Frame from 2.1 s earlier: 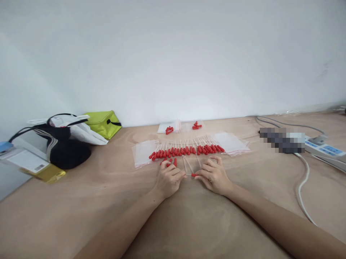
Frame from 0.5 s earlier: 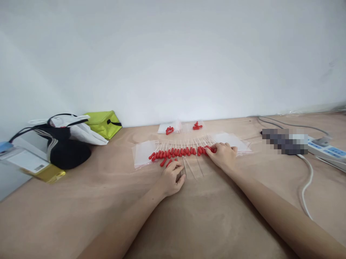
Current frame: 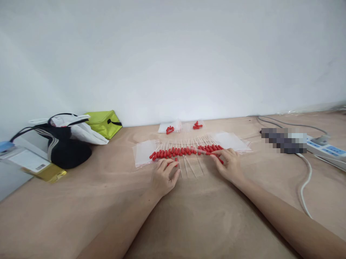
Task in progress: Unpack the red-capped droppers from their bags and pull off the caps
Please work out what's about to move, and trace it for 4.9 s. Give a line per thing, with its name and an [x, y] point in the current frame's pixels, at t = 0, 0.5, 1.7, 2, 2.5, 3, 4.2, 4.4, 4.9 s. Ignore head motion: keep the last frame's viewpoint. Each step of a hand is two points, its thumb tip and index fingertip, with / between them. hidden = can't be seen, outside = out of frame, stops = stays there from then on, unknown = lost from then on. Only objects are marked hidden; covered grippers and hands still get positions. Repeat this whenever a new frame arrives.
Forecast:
red dropper cap: [209, 153] [198, 173] [205, 175] [221, 154] [222, 157] stops
glass dropper tube: [199, 150] [187, 173] [183, 173] [177, 161] [180, 167] hidden hidden hidden hidden
glass dropper tube: hidden hidden hidden hidden hidden hidden [186, 167] [183, 171] [184, 175]
left hand: [178, 170]/[180, 164] [185, 174]/[187, 174] [181, 174]/[182, 176] [174, 168]/[179, 162] [178, 165]/[182, 163] [185, 174]/[188, 170] [184, 172]/[186, 163] [184, 173]/[186, 171] [186, 175]/[186, 177]
right hand: [213, 157]/[212, 156] [199, 175]/[196, 171] [208, 177]/[204, 177] [223, 159]/[219, 154] [222, 157]/[223, 159] [220, 156]/[220, 157] [202, 175]/[198, 170] [196, 177]/[193, 171] [195, 176]/[195, 176]

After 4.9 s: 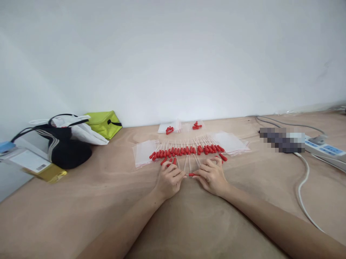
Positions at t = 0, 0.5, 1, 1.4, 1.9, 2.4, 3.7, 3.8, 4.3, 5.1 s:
red dropper cap: [192, 175] [193, 177] [196, 178] [219, 149] [221, 156] [222, 157] hidden hidden hidden hidden
glass dropper tube: [184, 175] [185, 177] [186, 177] [176, 163] [179, 168] [183, 167] hidden hidden hidden hidden
red dropper cap: hidden hidden hidden hidden hidden hidden [208, 150] [209, 152] [202, 163] [195, 174]
glass dropper tube: hidden hidden hidden hidden hidden hidden [204, 143] [205, 146] [191, 162] [187, 175]
left hand: [186, 175]/[186, 176] [185, 176]/[186, 178] [183, 176]/[183, 178] [173, 167]/[177, 158] [176, 163]/[179, 163] [186, 174]/[187, 169] [186, 180]/[193, 172] [186, 180]/[193, 171] [182, 170]/[184, 162] [184, 175]/[185, 176]
right hand: [194, 175]/[194, 175] [197, 177]/[195, 178] [200, 177]/[198, 179] [221, 157]/[216, 152] [220, 157]/[221, 157] [219, 157]/[220, 157] [205, 150]/[207, 153] [208, 152]/[210, 155] [205, 164]/[203, 164] [196, 176]/[197, 176]

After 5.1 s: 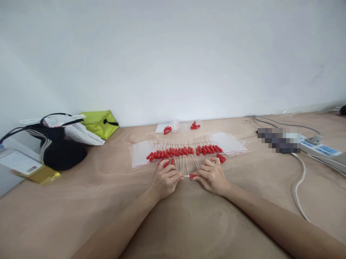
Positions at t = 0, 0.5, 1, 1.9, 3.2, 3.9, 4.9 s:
red dropper cap: [193, 176] [197, 174] [212, 158] [211, 159] hidden hidden hidden
glass dropper tube: [184, 176] [183, 174] [176, 163] [182, 168] hidden hidden hidden
red dropper cap: hidden hidden hidden hidden [195, 164] [189, 177] [203, 160]
glass dropper tube: hidden hidden hidden hidden [184, 162] [181, 177] [174, 161]
left hand: [182, 176]/[182, 177] [178, 176]/[178, 176] [172, 166]/[178, 161] [182, 179]/[185, 170] [174, 174]/[178, 162] [179, 177]/[180, 178] [167, 169]/[173, 161]
right hand: [193, 177]/[195, 177] [200, 176]/[199, 178] [213, 161]/[208, 158] [210, 162]/[211, 162] [201, 166]/[196, 163] [190, 179]/[189, 177] [204, 163]/[202, 162]

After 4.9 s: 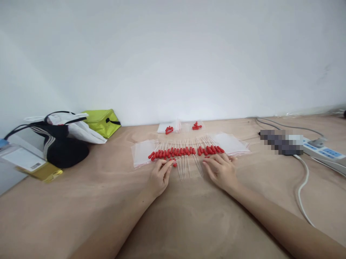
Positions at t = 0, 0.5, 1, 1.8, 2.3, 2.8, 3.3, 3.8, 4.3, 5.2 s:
glass dropper tube: [176, 160] [185, 163] hidden hidden hidden hidden hidden hidden hidden hidden
red dropper cap: hidden hidden [161, 154] [161, 154] [182, 175] [184, 178] [184, 181] [159, 161] [156, 165] [157, 167]
glass dropper tube: hidden hidden hidden [165, 147] [192, 173] [193, 178] [192, 181] [201, 162] [195, 164] hidden
left hand: [170, 168]/[175, 161] [184, 172]/[188, 162] [166, 156]/[163, 153] [165, 151]/[164, 153] [177, 177]/[178, 177] [186, 181]/[186, 180] [183, 182]/[184, 185] [158, 166]/[160, 160] [159, 165]/[156, 163] [146, 156]/[144, 156]
right hand: [206, 163]/[204, 162] [188, 159]/[188, 166] [193, 157]/[196, 162] [192, 156]/[195, 160] [199, 177]/[194, 169] [199, 178]/[197, 179] [199, 179]/[199, 181] [208, 165]/[204, 163] [198, 160]/[199, 164] [192, 175]/[194, 168]

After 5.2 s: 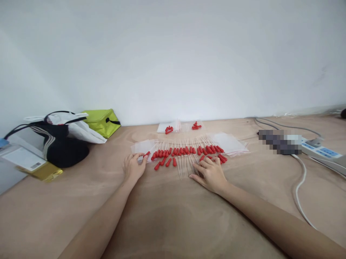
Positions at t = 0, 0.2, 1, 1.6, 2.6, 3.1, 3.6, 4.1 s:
red dropper cap: [146, 155] [146, 155] [184, 171] [185, 179] [167, 172] [153, 162] [154, 162] [155, 164]
glass dropper tube: [154, 147] [154, 148] [195, 171] [194, 180] [202, 174] [202, 160] [195, 162] hidden
left hand: [146, 156]/[144, 155] [147, 157]/[145, 157] [182, 171]/[182, 171] [186, 179]/[185, 181] [167, 174]/[170, 175] [154, 165]/[152, 160] [154, 161]/[152, 160] [154, 156]/[152, 156]
right hand: [191, 175]/[194, 167] [191, 175]/[194, 167] [199, 174]/[195, 169] [198, 179]/[198, 181] [206, 175]/[205, 178] [206, 161]/[202, 158] [197, 161]/[198, 163] [191, 173]/[194, 167]

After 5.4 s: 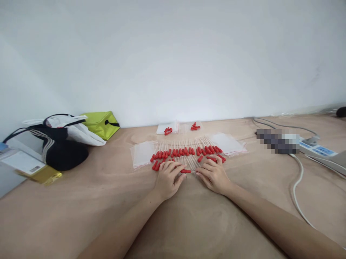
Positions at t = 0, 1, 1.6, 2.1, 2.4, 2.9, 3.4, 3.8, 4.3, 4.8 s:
red dropper cap: [185, 171] [186, 179] [146, 154] stops
glass dropper tube: [195, 172] [194, 179] [199, 157] [195, 165] [195, 167] hidden hidden hidden hidden hidden
red dropper cap: hidden hidden hidden hidden hidden [154, 157] [163, 158] [189, 175] [188, 180] [188, 182]
glass dropper tube: hidden hidden hidden hidden hidden [159, 148] [170, 151] [197, 174] [196, 180] [195, 182]
left hand: [185, 174]/[187, 168] [185, 177]/[182, 181] [145, 156]/[145, 152] [152, 157]/[150, 155] [154, 159]/[152, 157] [152, 159]/[150, 160] [161, 162]/[161, 161] [186, 177]/[186, 176] [187, 180]/[188, 181] [186, 181]/[186, 185]
right hand: [198, 173]/[195, 173] [198, 179]/[197, 180] [203, 159]/[201, 158] [198, 160]/[198, 162] [198, 164]/[196, 163] [194, 170]/[196, 166] [204, 168]/[204, 157] [198, 174]/[193, 171] [196, 178]/[195, 180] [198, 181]/[197, 182]

